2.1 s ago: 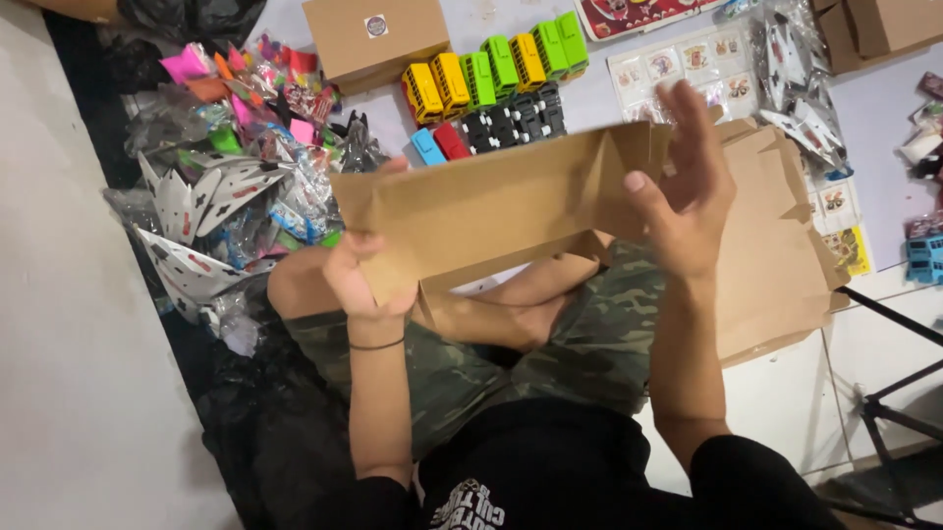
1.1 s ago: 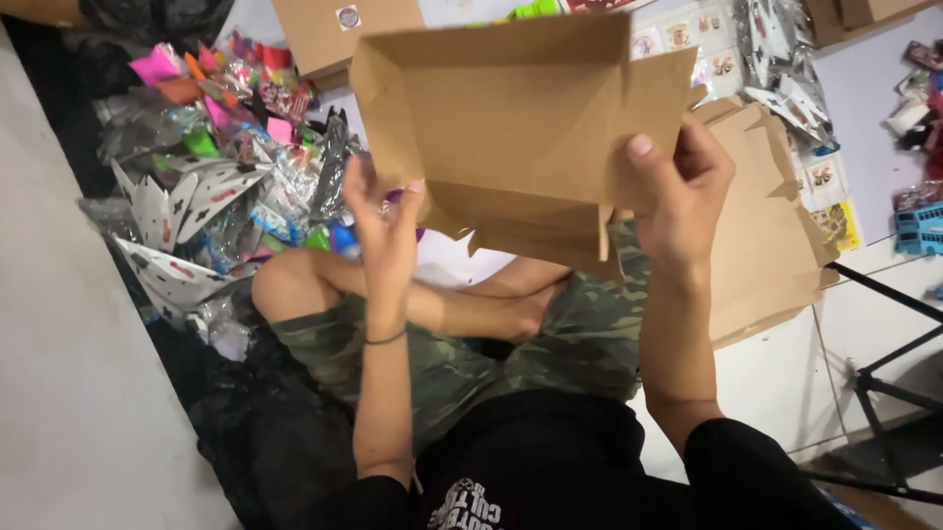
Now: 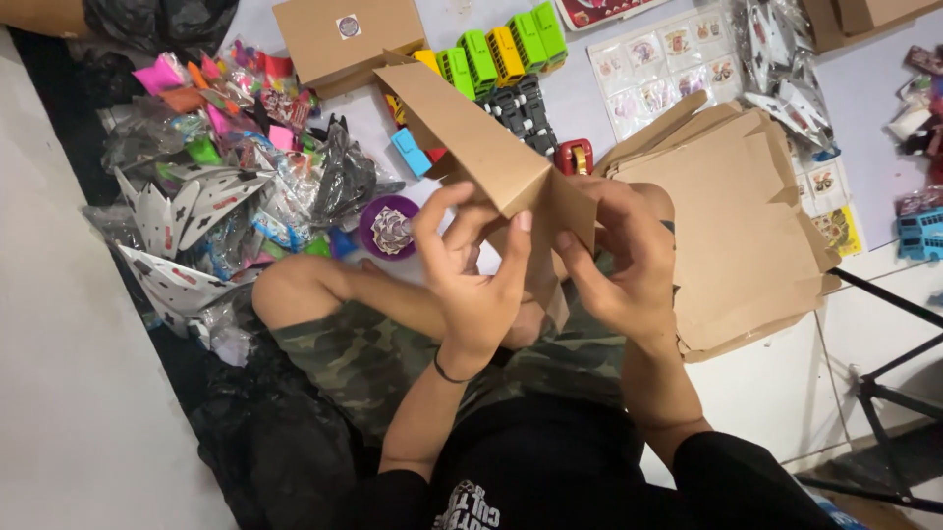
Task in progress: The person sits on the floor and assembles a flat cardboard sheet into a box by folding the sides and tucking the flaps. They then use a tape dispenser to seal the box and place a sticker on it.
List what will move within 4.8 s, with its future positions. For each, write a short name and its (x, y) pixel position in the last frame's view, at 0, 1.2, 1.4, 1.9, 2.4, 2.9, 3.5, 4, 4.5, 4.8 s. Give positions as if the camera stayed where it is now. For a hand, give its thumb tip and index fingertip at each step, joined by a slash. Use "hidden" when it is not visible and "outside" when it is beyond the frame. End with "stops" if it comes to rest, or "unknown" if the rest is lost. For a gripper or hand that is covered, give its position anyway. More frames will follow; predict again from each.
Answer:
brown cardboard box with hinged lid: (501, 177) (508, 201) (493, 189) (465, 189) (456, 177) (466, 178) (445, 188) (432, 215) (479, 161) (507, 156)
left hand: (528, 218)/(465, 180) (512, 230)/(514, 186) (512, 227)/(523, 191) (513, 233)/(435, 212) (507, 232)/(505, 227) (518, 221)/(515, 216) (533, 231)/(517, 218) (522, 236)/(518, 230) (494, 214)/(488, 200) (490, 215)/(460, 178)
right hand: (563, 231)/(575, 197) (586, 217)/(586, 191) (574, 219)/(573, 199) (537, 226)/(540, 224) (525, 225)/(526, 223) (527, 216)/(526, 214) (536, 228)/(541, 227) (523, 252)/(534, 248) (501, 231)/(492, 223) (523, 209)/(534, 173)

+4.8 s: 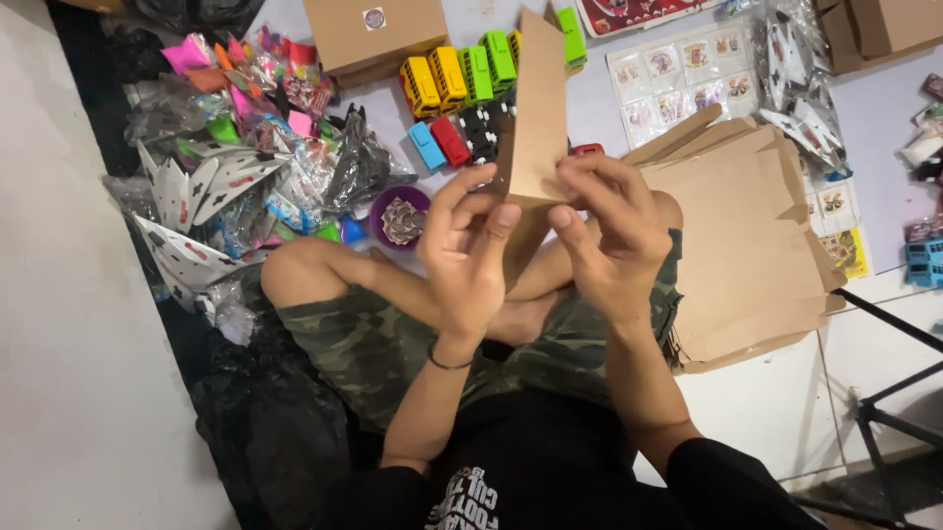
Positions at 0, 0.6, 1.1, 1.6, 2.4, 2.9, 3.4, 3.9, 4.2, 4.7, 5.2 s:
brown cardboard box with hinged lid: (535, 147) (556, 170) (527, 208) (499, 231) (481, 227) (489, 222) (486, 216) (479, 199) (486, 189) (484, 178) (456, 174)
left hand: (514, 204)/(487, 167) (488, 232)/(491, 238) (356, 242)/(394, 237) (500, 228)/(501, 202) (499, 221)/(515, 211) (491, 220)/(510, 208) (499, 219)/(517, 203) (527, 226)/(523, 207) (532, 232)/(445, 180) (489, 221)/(442, 174) (424, 210)/(368, 175)
right hand: (548, 200)/(560, 166) (607, 207)/(601, 184) (631, 151)/(643, 136) (540, 238)/(533, 242) (529, 229)/(520, 232) (524, 229)/(520, 227) (522, 209)/(524, 209) (519, 218)/(546, 205) (545, 189)/(569, 190) (525, 198)/(536, 174) (524, 255)/(530, 243)

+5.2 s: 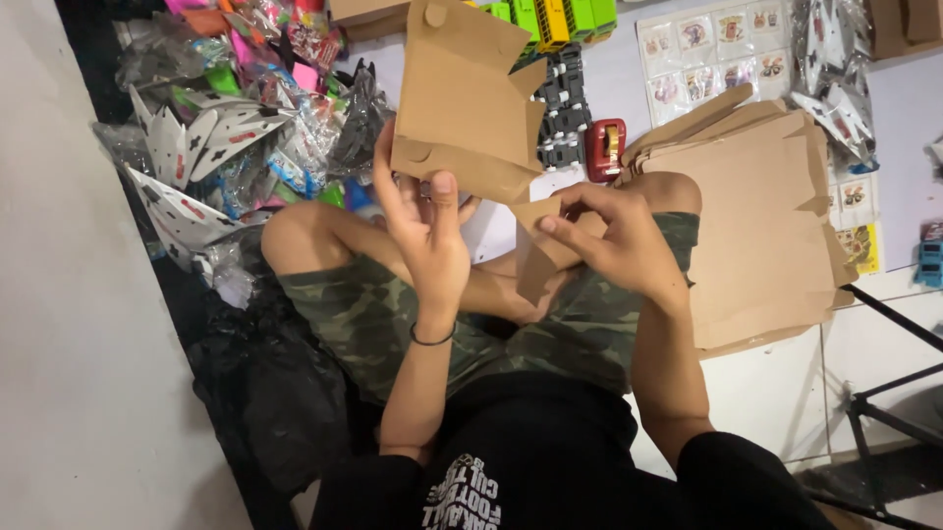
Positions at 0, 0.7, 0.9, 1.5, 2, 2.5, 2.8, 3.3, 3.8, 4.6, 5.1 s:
brown cardboard box with hinged lid: (479, 132) (522, 117) (532, 122) (551, 190) (596, 178) (498, 166) (490, 208) (468, 232) (468, 228) (550, 216) (735, 228)
left hand: (442, 171)/(381, 128) (484, 184)/(442, 160) (495, 185)/(454, 154) (525, 203)/(484, 169) (575, 250)/(558, 178) (528, 190)/(533, 186) (530, 212)/(520, 194) (515, 223)/(511, 196) (478, 245)/(470, 219) (585, 252)/(573, 210) (771, 274)/(759, 262)
right hand: (545, 227)/(552, 214) (588, 186)/(594, 176) (584, 183)/(597, 163) (593, 207)/(593, 189) (580, 193)/(569, 191) (540, 210)/(553, 182) (538, 212)/(556, 181) (568, 198)/(560, 189) (560, 202)/(550, 195) (630, 236)/(644, 225) (810, 255)/(802, 242)

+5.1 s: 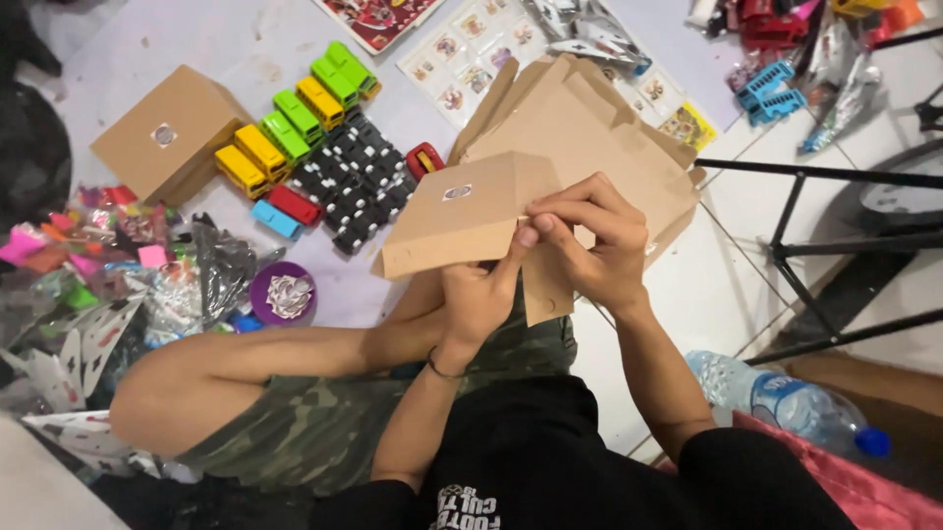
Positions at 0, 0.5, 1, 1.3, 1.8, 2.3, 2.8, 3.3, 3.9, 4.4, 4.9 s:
brown cardboard box with hinged lid: (486, 221) (442, 241) (297, 222) (260, 254) (284, 231) (335, 235) (425, 250) (413, 249) (382, 256) (349, 280) (339, 277)
left hand: (540, 236)/(532, 231) (505, 255)/(487, 238) (372, 282)/(361, 253) (334, 266)/(322, 242) (197, 239)/(203, 227) (303, 236)/(275, 199) (381, 323)/(340, 265) (399, 303)/(383, 273) (310, 307)/(281, 287) (264, 318)/(248, 326) (247, 317)/(241, 322)
right hand: (537, 213)/(528, 206) (490, 186)/(491, 192) (359, 202)/(335, 145) (329, 282)/(307, 240) (392, 282)/(347, 202) (379, 194)/(395, 157) (414, 143)/(379, 162) (401, 164)/(381, 186) (419, 117)/(417, 125) (413, 134)/(379, 160) (420, 176)/(396, 165)

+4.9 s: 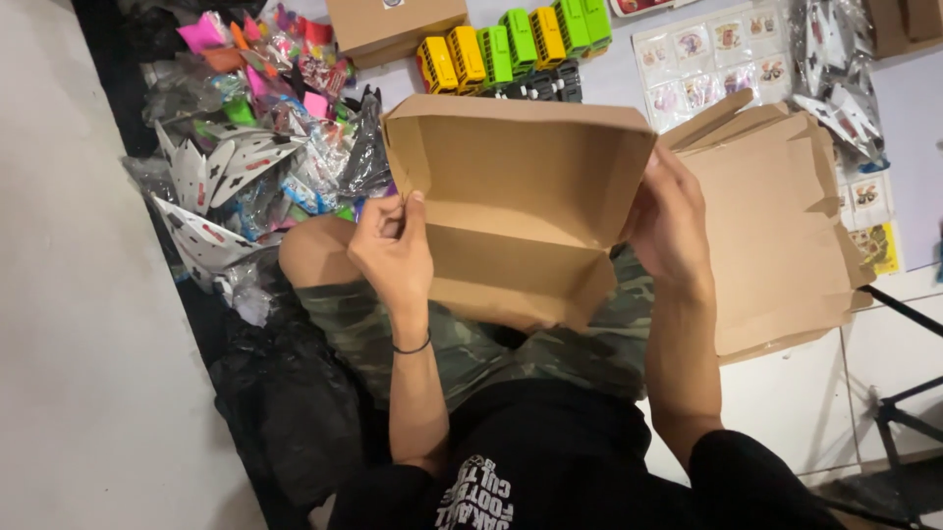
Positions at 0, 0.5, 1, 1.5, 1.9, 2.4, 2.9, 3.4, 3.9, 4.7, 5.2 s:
brown cardboard box with hinged lid: (516, 209) (502, 193) (506, 186) (528, 159) (531, 186) (552, 120) (521, 164) (554, 182) (551, 189) (566, 206) (572, 213)
left hand: (417, 200)/(410, 201) (417, 199)/(406, 206) (574, 256)/(476, 203) (533, 211)/(529, 177) (528, 199)/(524, 168) (556, 207)/(559, 224) (568, 207)/(572, 211) (596, 216)/(575, 166) (568, 205)/(552, 172) (584, 219)/(565, 182) (586, 233)/(573, 192)
right hand: (654, 156)/(627, 131) (627, 184)/(616, 172) (606, 200)/(628, 212) (589, 227)/(610, 216) (602, 226)/(619, 225) (565, 233)/(581, 229) (580, 239)/(601, 246) (613, 190)/(617, 176) (627, 181)/(616, 178) (603, 207)/(613, 215) (607, 210)/(618, 227)

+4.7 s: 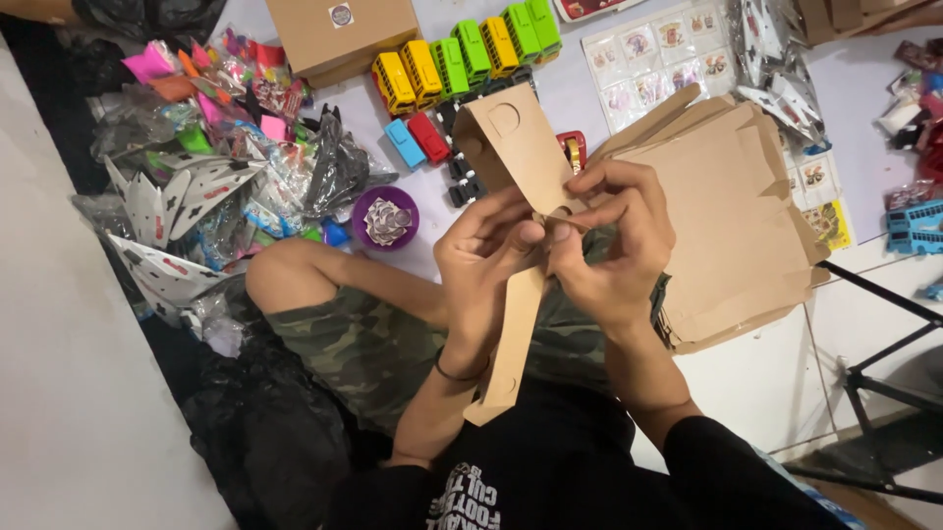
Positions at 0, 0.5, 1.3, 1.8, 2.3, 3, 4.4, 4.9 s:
brown cardboard box with hinged lid: (523, 213) (529, 221) (510, 215) (506, 221) (500, 238) (495, 228) (432, 214) (480, 251)
left hand: (542, 225)/(522, 190) (546, 238)/(531, 199) (515, 227)/(520, 209) (517, 231)/(524, 210) (525, 233)/(519, 226) (466, 222)/(469, 185) (399, 243)/(414, 218) (400, 266)/(414, 268)
right hand: (557, 212)/(568, 219) (560, 215)/(573, 231) (530, 218)/(537, 215) (537, 239)/(545, 225) (534, 258)/(529, 241) (540, 220)/(537, 167) (479, 179)/(480, 178) (584, 173)/(584, 182)

